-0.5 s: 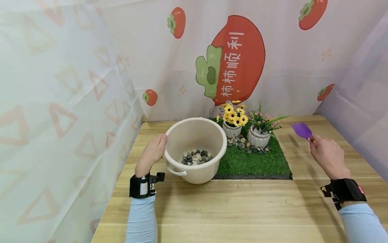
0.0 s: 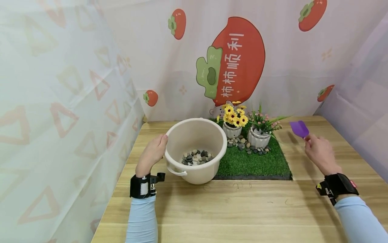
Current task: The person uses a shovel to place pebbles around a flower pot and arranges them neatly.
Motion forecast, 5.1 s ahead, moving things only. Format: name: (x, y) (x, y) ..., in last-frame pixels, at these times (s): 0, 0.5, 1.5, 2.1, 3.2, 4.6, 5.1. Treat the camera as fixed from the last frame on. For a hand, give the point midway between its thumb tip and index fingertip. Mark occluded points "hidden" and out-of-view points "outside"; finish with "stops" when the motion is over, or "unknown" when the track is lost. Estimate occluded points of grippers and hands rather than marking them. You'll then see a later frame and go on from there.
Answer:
purple shovel with pink handle: (301, 130) (296, 135) (293, 140) (293, 139) hidden (294, 140) (294, 140)
right hand: (306, 142) (301, 146) (299, 150) (299, 150) (266, 130) (216, 135) (216, 131)

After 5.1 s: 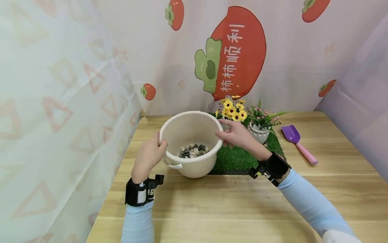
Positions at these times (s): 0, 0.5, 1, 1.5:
cream plastic bucket of pebbles: (192, 144) (188, 136) (176, 129) hidden
left hand: (160, 136) (155, 128) (143, 123) unknown
right hand: (214, 127) (210, 116) (198, 110) unknown

